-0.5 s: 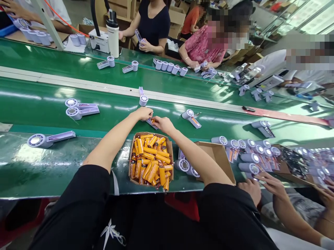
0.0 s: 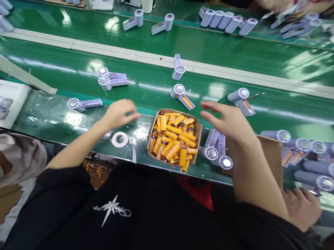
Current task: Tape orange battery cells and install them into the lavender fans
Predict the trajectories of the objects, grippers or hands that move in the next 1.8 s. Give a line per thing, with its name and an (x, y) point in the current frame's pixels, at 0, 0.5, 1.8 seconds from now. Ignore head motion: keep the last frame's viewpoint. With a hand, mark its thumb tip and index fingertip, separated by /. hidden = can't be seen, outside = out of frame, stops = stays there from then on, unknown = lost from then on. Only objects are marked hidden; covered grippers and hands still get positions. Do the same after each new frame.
white tape roll: (120, 140) (111, 133) (155, 133)
left hand: (142, 115)/(140, 112) (114, 139)/(118, 139) (149, 142)/(163, 139)
right hand: (199, 113)/(197, 104) (130, 176)/(132, 180) unknown

